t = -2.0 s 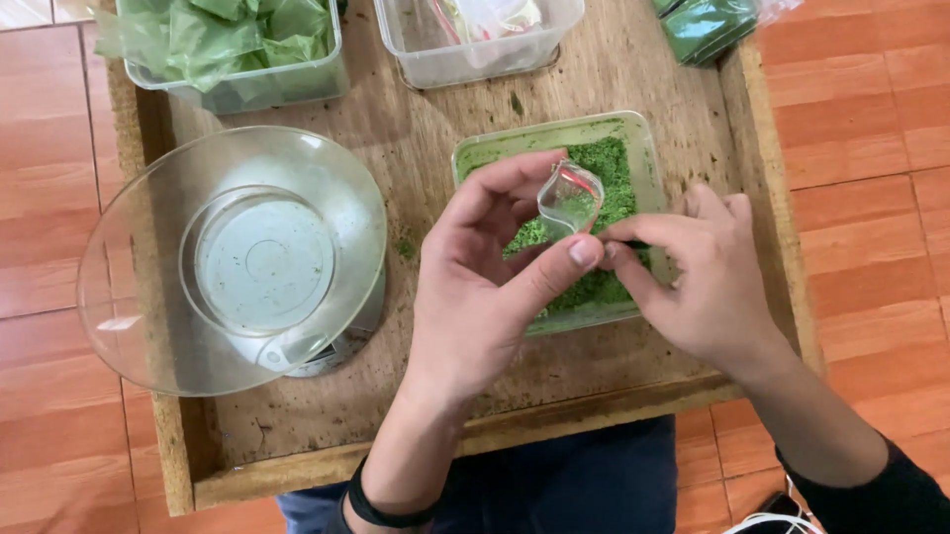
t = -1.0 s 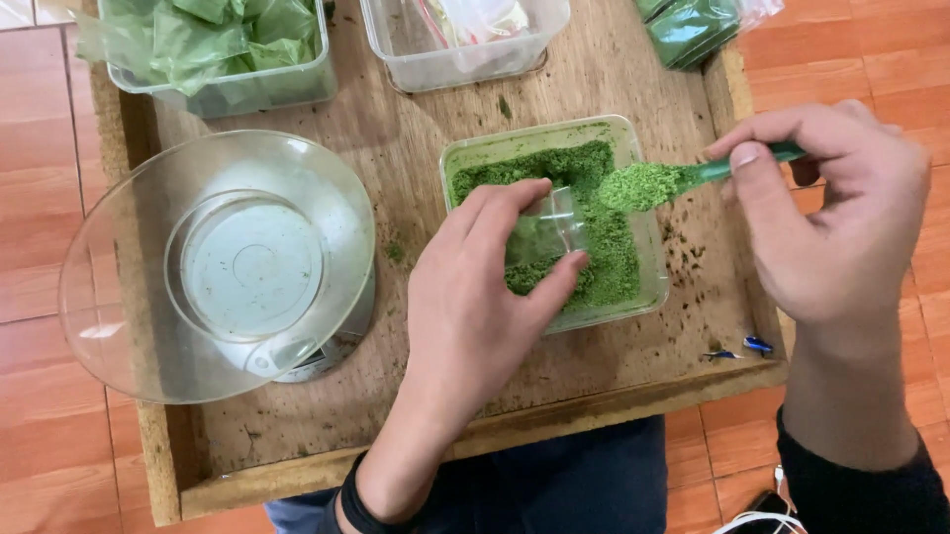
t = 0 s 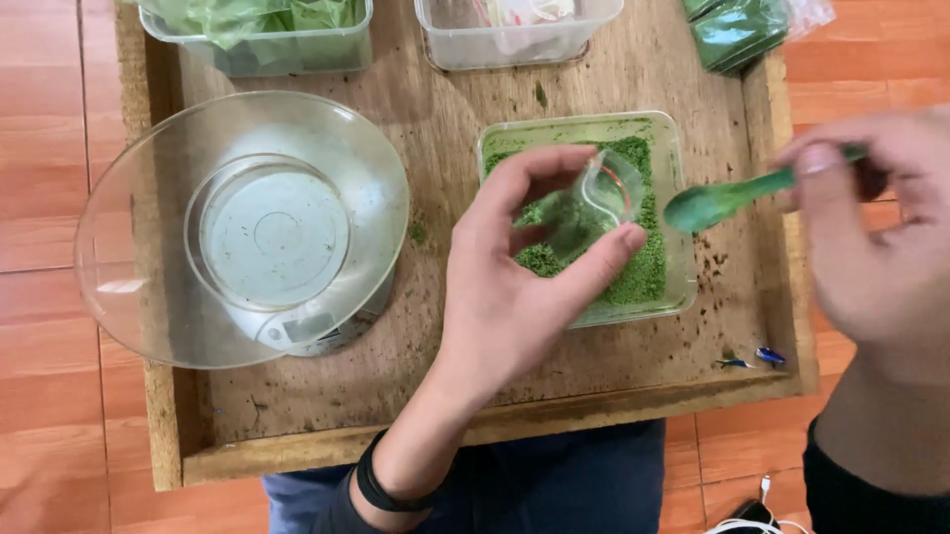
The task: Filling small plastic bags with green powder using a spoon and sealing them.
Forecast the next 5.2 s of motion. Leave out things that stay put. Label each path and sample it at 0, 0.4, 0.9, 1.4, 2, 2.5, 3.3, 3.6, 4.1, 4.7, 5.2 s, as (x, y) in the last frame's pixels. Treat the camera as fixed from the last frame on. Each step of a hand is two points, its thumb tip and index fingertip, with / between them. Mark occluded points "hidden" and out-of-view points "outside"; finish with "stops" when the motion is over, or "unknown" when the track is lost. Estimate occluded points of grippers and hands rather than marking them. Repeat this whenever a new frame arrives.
green plastic spoon: (750, 188) (686, 231) (686, 221) (747, 177) (815, 171) (663, 240) stops
small clear zip bag: (594, 203) (595, 190) (577, 210) (608, 223) (597, 217) (628, 211) (681, 213) (669, 227) (639, 226) (630, 244) (625, 240)
left hand: (635, 240)/(604, 173) (618, 228)/(592, 166) (616, 243)/(585, 170) (638, 251)/(612, 187) (640, 241)/(599, 178) (671, 245)/(626, 188) (671, 261)/(659, 186) (658, 266)/(656, 227) (613, 233)/(606, 185) (632, 308)/(607, 189) (615, 285)/(593, 193)
right hand: (808, 146)/(777, 161) (711, 208)/(701, 211) (703, 195)/(688, 201) (798, 130)/(769, 144) (866, 147)/(841, 150) (645, 269)/(687, 204) (663, 238)/(706, 183) (678, 236)/(685, 203) (662, 227)/(681, 212) (631, 264)/(646, 244) (624, 269)/(656, 221)

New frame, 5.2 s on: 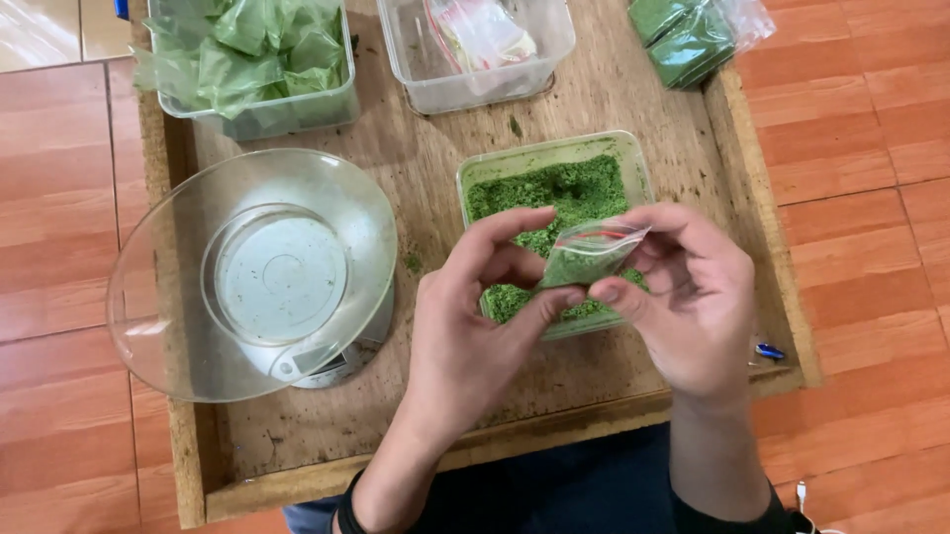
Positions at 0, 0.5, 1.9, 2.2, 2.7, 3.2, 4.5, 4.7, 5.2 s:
small clear zip bag: (588, 254) (591, 253) (681, 34) (684, 31) (702, 37) stops
small clear zip bag: hidden hidden hidden hidden hidden hidden hidden (437, 31) (498, 217)
left hand: (580, 295)/(547, 214) (576, 286)/(534, 209) (551, 321)/(535, 317) (549, 352)/(493, 372) (545, 335)/(505, 353) (450, 379)/(448, 359) (413, 402)/(411, 370) (416, 401)/(414, 371) (378, 392)/(379, 335)
right hand: (591, 280)/(615, 234) (586, 274)/(609, 231) (695, 6)/(695, 12) (709, 2)/(716, 11) (698, 83)/(703, 127) (480, 26)/(454, 22) (461, 62)/(472, 57) (430, 50)/(461, 45) (522, 228)/(501, 242)

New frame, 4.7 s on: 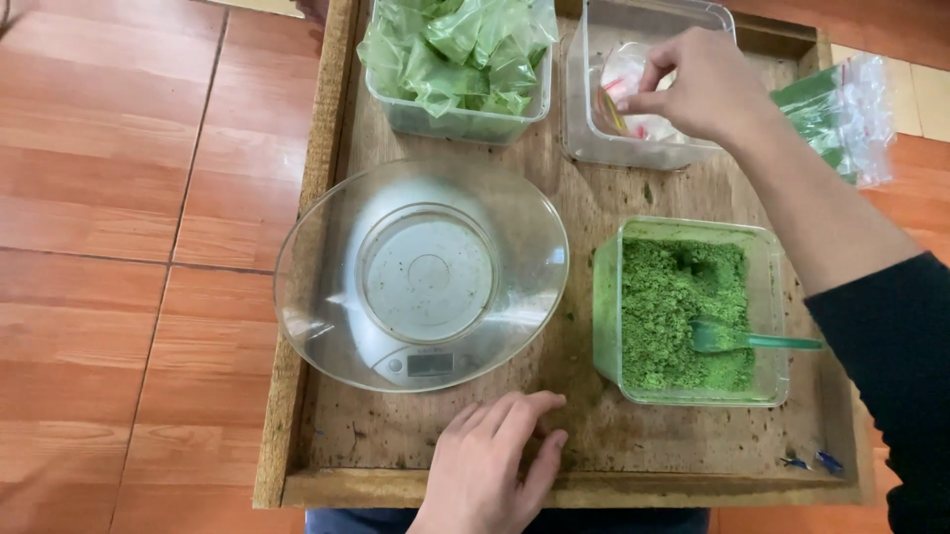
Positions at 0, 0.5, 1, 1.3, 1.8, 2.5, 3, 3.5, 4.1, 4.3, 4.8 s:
small clear zip bag: (631, 92) (746, 290) (763, 442) (780, 373) (721, 353) (721, 347) (719, 391) (729, 366) (711, 388) (737, 368) (748, 375)
left hand: (557, 432)/(559, 402) (649, 431)/(636, 374) (734, 409)/(734, 342) (747, 406)/(717, 334) (764, 424)/(762, 361) (745, 421)/(739, 376) (711, 423)/(707, 395) (730, 428)/(721, 405) (709, 421)/(685, 380) (723, 419)/(729, 401) (775, 472)/(787, 431)
right hand: (617, 105)/(649, 110) (770, 307)/(742, 313) (768, 425)/(729, 417) (780, 415)/(788, 412) (748, 405)/(736, 398) (730, 406)/(719, 401) (694, 408)/(717, 429) (738, 421)/(720, 396) (692, 418)/(705, 435) (725, 411)/(736, 402) (755, 420)/(744, 391)

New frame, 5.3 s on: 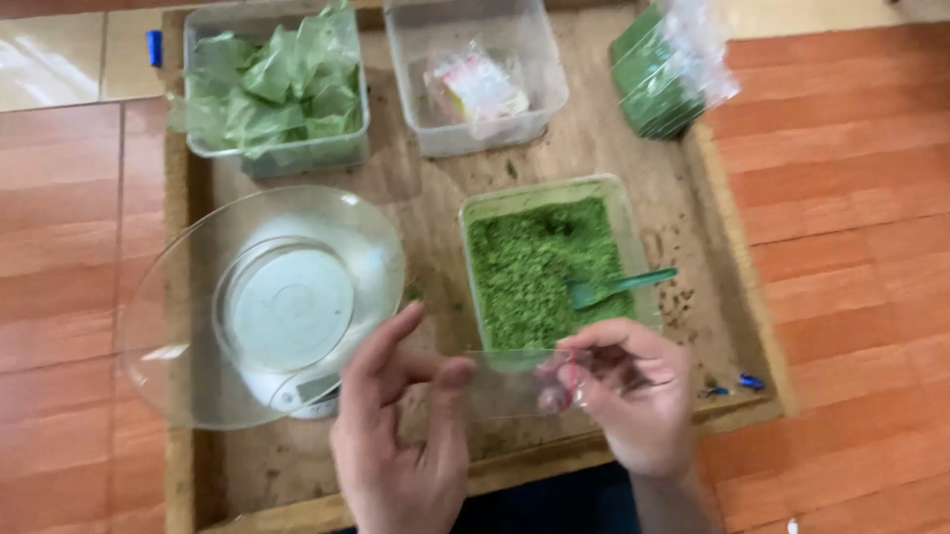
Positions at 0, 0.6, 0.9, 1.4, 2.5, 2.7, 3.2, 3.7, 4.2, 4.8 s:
green plastic spoon: (620, 285) (620, 285) (620, 285) (620, 285) (620, 285) (620, 285) (610, 294) (581, 295) (614, 286) (641, 271)
small clear zip bag: (520, 383) (536, 364) (542, 352) (520, 362) (491, 402) (471, 376) (456, 372) (484, 372) (510, 352) (532, 313)
left hand: (466, 374)/(414, 314) (539, 372)/(522, 335) (545, 370)/(527, 330) (473, 385)/(462, 342) (514, 417)/(515, 384) (487, 392)/(488, 363) (480, 391)/(476, 346) (519, 411)/(496, 341) (553, 369)/(521, 312) (566, 323)/(531, 279)
right hand: (566, 372)/(570, 355) (564, 375)/(567, 345) (533, 373)/(538, 350) (553, 388)/(568, 385) (663, 339)/(671, 385) (681, 275)/(690, 257) (622, 280)/(612, 276) (581, 284)/(574, 276) (629, 266)/(616, 269) (672, 238)/(658, 247)

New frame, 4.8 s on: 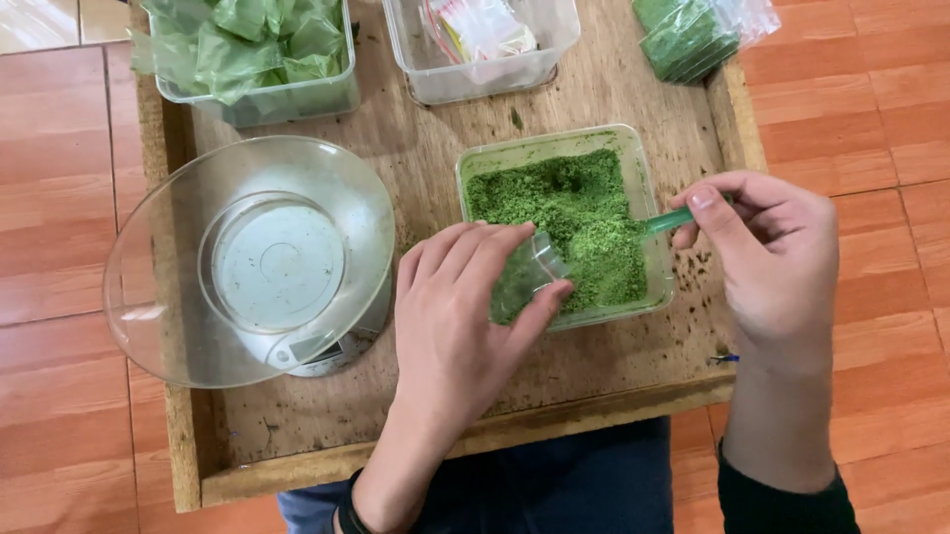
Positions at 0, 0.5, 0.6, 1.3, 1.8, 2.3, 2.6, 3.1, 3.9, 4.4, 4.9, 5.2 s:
green plastic spoon: (653, 225) (637, 232) (629, 233) (729, 211) (584, 265) (592, 260) stops
small clear zip bag: (528, 273) (556, 274) (559, 270) (568, 244) (517, 234) (510, 238) (518, 241) (527, 246) (514, 251) (512, 251) (497, 252) (504, 259)
left hand: (565, 283)/(528, 235) (589, 286)/(551, 235) (598, 285)/(557, 234) (600, 263)/(556, 206) (549, 261)/(515, 198) (540, 265)/(512, 204) (548, 270)/(517, 210) (555, 278)/(526, 212) (543, 276)/(514, 223) (544, 278)/(511, 217) (524, 281)/(494, 217) (537, 296)/(498, 225)
right hand: (691, 188)/(674, 199) (657, 204)/(638, 208) (650, 207)/(632, 210) (781, 193)/(748, 194) (588, 249)/(581, 250) (585, 257)/(589, 255) (590, 253)/(592, 247) (601, 254)/(604, 191) (609, 250)/(604, 210) (604, 249)/(601, 207) (588, 258)/(580, 233) (586, 256)/(575, 240)

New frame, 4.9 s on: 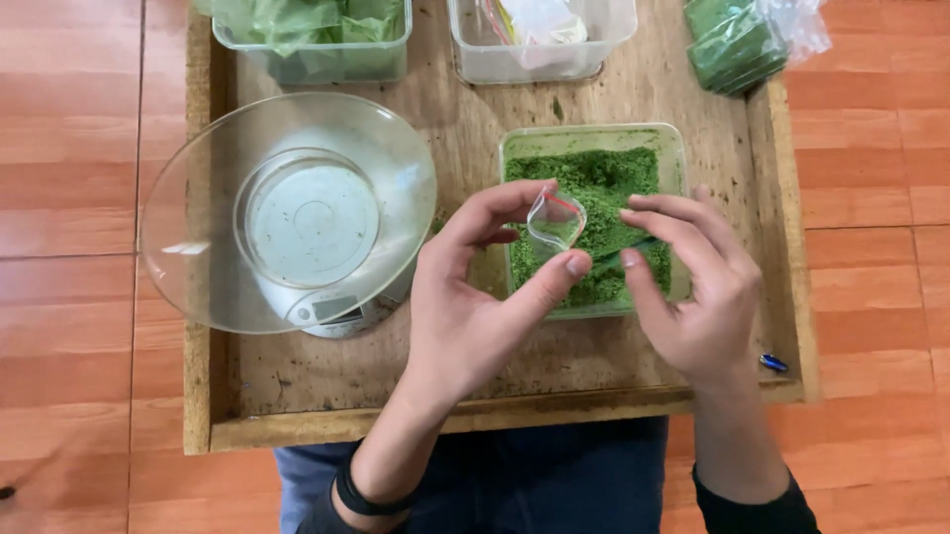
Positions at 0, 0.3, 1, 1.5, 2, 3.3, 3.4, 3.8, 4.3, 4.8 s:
green plastic spoon: (616, 258) (616, 258) (622, 256) (629, 252) (687, 225) (777, 186) (749, 199) (601, 268) (625, 257) (684, 211)
small clear zip bag: (554, 224) (559, 232) (563, 232) (539, 238) (590, 267) (611, 222) (608, 216) (560, 201) (541, 195) (577, 231)
left hand: (578, 255)/(554, 190) (588, 271)/(557, 199) (588, 271)/(559, 198) (567, 269)/(541, 205) (629, 295)/(600, 229) (644, 241)/(613, 184) (638, 241)/(612, 177) (588, 237)/(559, 169) (568, 231)/(545, 164) (608, 256)/(580, 188)
right hand: (630, 246)/(625, 221) (627, 244)/(618, 227) (647, 227)/(650, 222) (653, 221)/(643, 234) (737, 179)/(710, 198) (873, 160)/(831, 164) (824, 170)/(793, 175) (636, 248)/(622, 247) (656, 233)/(639, 239) (742, 189)/(718, 187)

